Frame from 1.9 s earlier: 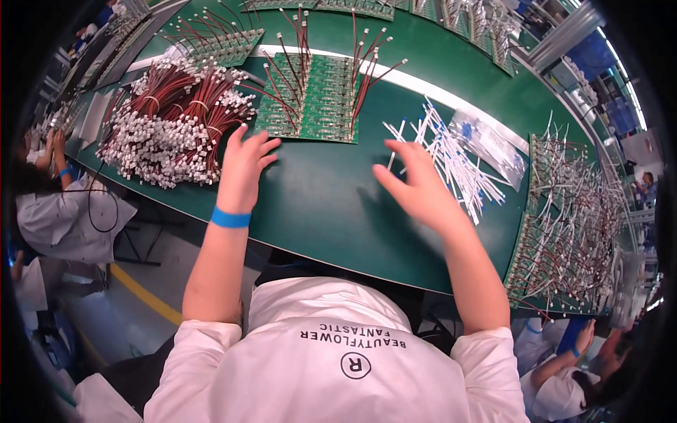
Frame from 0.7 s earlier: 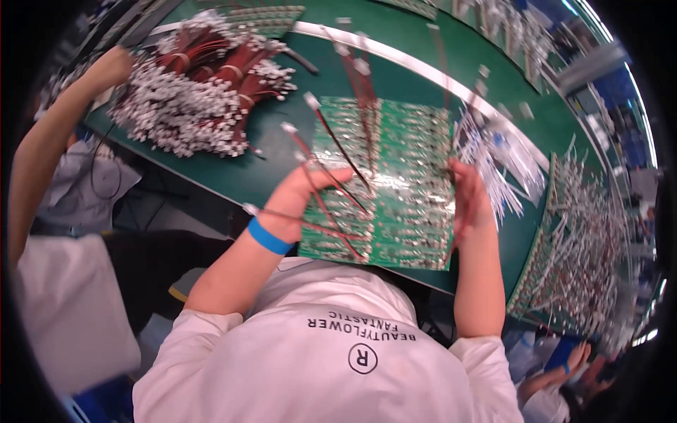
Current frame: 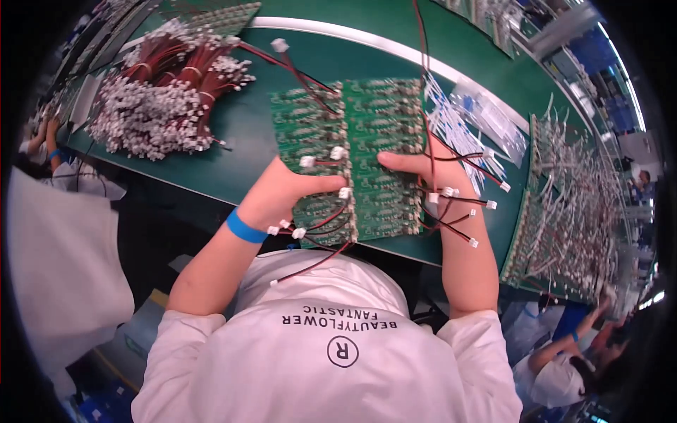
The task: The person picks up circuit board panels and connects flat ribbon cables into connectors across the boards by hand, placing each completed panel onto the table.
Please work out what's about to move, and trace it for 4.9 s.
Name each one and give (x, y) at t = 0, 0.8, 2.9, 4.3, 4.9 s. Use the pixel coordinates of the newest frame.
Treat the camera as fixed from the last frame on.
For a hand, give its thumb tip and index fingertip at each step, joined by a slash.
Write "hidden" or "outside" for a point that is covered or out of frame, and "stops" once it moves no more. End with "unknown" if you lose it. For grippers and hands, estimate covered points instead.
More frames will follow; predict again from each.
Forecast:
green circuit board panel with red wires: (312, 159) (335, 149) (303, 54) stops
green circuit board panel with red wires: (386, 157) (395, 152) (362, 150) (368, 93) (371, 103)
white ribbon cable with blue tips: hidden hidden hidden (443, 127) (435, 172)
left hand: (340, 183)/(345, 150) (350, 170)/(349, 138) (331, 129)/(348, 112) (343, 52)/(393, 68) (379, 83)/(417, 106)
right hand: (381, 158)/(380, 133) (385, 150)/(387, 123) (460, 126)/(433, 114) (444, 130)/(441, 126) (442, 156)/(438, 152)

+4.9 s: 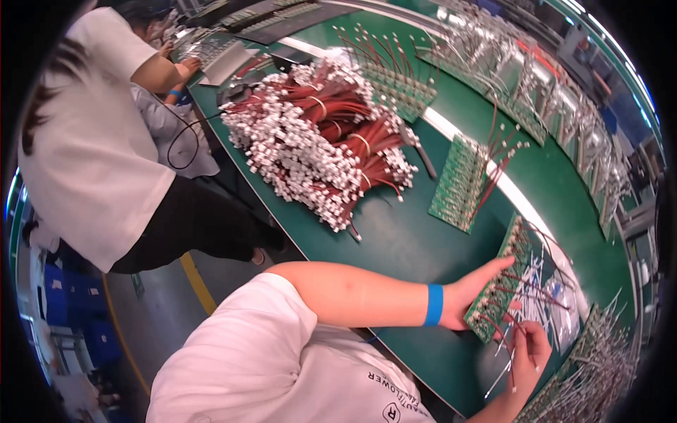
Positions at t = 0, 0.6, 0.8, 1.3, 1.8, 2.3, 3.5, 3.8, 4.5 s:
green circuit board panel with red wires: (500, 280) (504, 292) (497, 283) (494, 302) (489, 311) (486, 310) (485, 309) (487, 308) (497, 294)
white ribbon cable with blue tips: (506, 344) (507, 349) (504, 323) (487, 342) (484, 354) (480, 367) (473, 361) (447, 373) (464, 371)
left hand: (512, 257)/(525, 286) (521, 273)/(535, 299) (506, 257)/(526, 283) (496, 266)/(522, 300) (496, 271)/(519, 315) (488, 270)/(510, 313) (487, 269)/(509, 313) (496, 269)/(512, 313) (506, 264)/(518, 288)
right hand: (518, 333)/(517, 329) (526, 327)/(526, 319) (506, 322)/(508, 316) (494, 352)/(498, 340) (481, 357)/(486, 347) (477, 358)/(483, 345) (462, 347)/(468, 343) (459, 360)/(465, 340) (518, 361)/(532, 357)

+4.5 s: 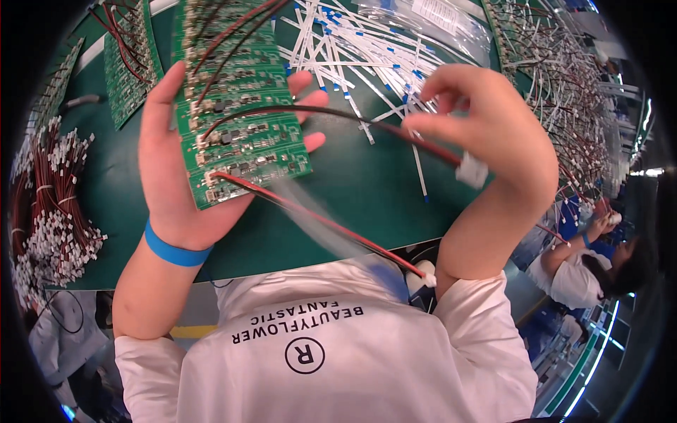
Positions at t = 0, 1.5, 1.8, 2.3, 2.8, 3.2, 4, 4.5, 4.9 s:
green circuit board panel with red wires: (238, 95) (239, 109) (242, 110) (235, 102) (223, 122) (224, 124) (232, 129) stops
white ribbon cable with blue tips: (323, 227) (221, 323) (137, 235) (362, 207) (340, 200) (334, 208) (321, 233) (308, 234) (313, 251)
white ribbon cable with blue tips: hidden (326, 61) (332, 74) (322, 131) (293, 167) (288, 168) hidden hidden hidden
left hand: (184, 63)/(278, 49) (164, 75)/(276, 52) (171, 74)/(284, 59) (178, 63)/(273, 49) (181, 67)/(272, 50) (189, 67)/(278, 59) (178, 89)/(238, 70) (189, 81)/(285, 74) (188, 80)/(285, 77)
right hand: (411, 126)/(434, 102) (339, 71)/(313, 49) (340, 82)/(327, 66) (295, 139)/(292, 126) (263, 177)/(247, 163) (262, 173)/(247, 158) (260, 179)/(246, 168) (254, 184)/(243, 173) (252, 187)/(244, 180)

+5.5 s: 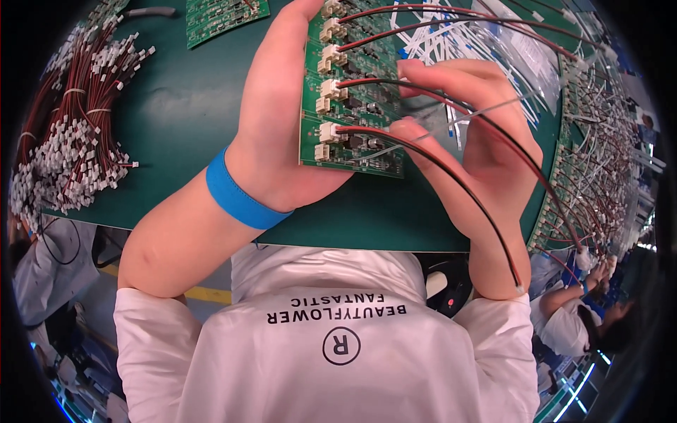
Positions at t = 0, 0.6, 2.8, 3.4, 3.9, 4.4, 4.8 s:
green circuit board panel with red wires: (354, 63) (296, 21) hidden hidden hidden (366, 83) (364, 64)
white ribbon cable with blue tips: (434, 131) (448, 110) hidden hidden hidden (432, 251) (401, 227)
white ribbon cable with blue tips: (423, 109) (407, 89) (416, 144) (403, 152) (411, 157) (385, 112) (364, 81)
left hand: (299, 7)/(405, 27) outside unknown
right hand: (403, 123)/(416, 67) (436, 107)/(437, 91) (392, 145)/(390, 136) (382, 154)/(380, 139) (391, 156)/(390, 142) (367, 154)/(369, 141) (374, 175)/(387, 152)

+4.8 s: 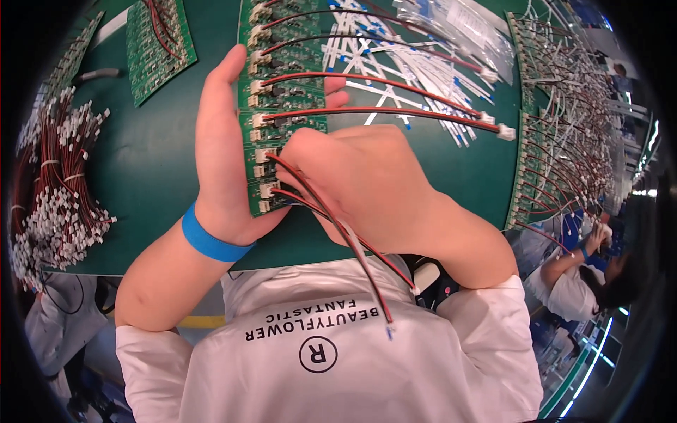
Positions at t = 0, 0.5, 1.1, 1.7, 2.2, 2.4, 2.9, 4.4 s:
green circuit board panel with red wires: (284, 90) (238, 84) (266, 109) (277, 111) (290, 122) (289, 126) (284, 130) (235, 92)
white ribbon cable with blue tips: (349, 238) (346, 169) (304, 310) (347, 275) (388, 303) (392, 283) (382, 264) (371, 167)
white ribbon cable with blue tips: (278, 111) (247, 81) (277, 92) (319, 120) (373, 148) (358, 145) (359, 128) (289, 64)
white ribbon cable with blue tips: hidden hidden (359, 67) (390, 90) (355, 114) (360, 143) (343, 141) (273, 71)
left hand: (236, 58)/(320, 61) (186, 40)/(275, 26) (219, 44)/(322, 48) (230, 51)/(332, 59) (235, 50)/(329, 48) (232, 58)/(306, 50) (242, 52)/(326, 56) (180, 41)/(268, 20)
right hand: (308, 197)/(311, 173) (377, 67)/(371, 46) (370, 72)/(371, 61) (374, 90)/(375, 84) (366, 118)/(362, 112) (332, 157)/(314, 118) (313, 142)/(304, 126) (388, 62)/(403, 39)

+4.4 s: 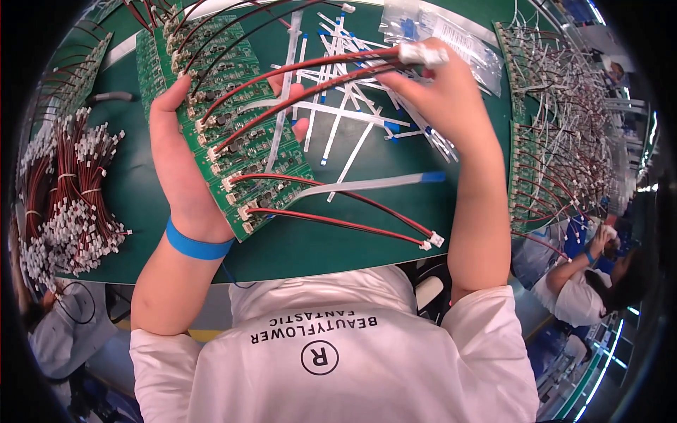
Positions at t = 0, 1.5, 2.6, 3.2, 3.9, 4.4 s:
green circuit board panel with red wires: (238, 122) (272, 143) (301, 163) (293, 161) (289, 167) (308, 181)
white ribbon cable with blue tips: (360, 185) (214, 195) (386, 249) (381, 156) (406, 179) (384, 336)
white ribbon cable with blue tips: (284, 95) (257, 125) (366, 166) (344, 155) (351, 169) hidden
white ribbon cable with blue tips: (270, 103) (324, 225) (311, 150) hidden hidden (383, 238)
white ribbon cable with blue tips: hidden (391, 127) (364, 153) (371, 176) (376, 187) (369, 170)
left hand: (188, 77)/(263, 55) (226, 82)/(324, 63) (258, 126)/(281, 85) (257, 92)/(339, 85) (233, 105)/(308, 88) (234, 105)/(332, 104)
right hand: (375, 85)/(389, 61) (366, 137)/(367, 122) (327, 159)/(320, 144) (330, 194)/(339, 173) (347, 199)/(346, 186) (332, 172)/(332, 161)

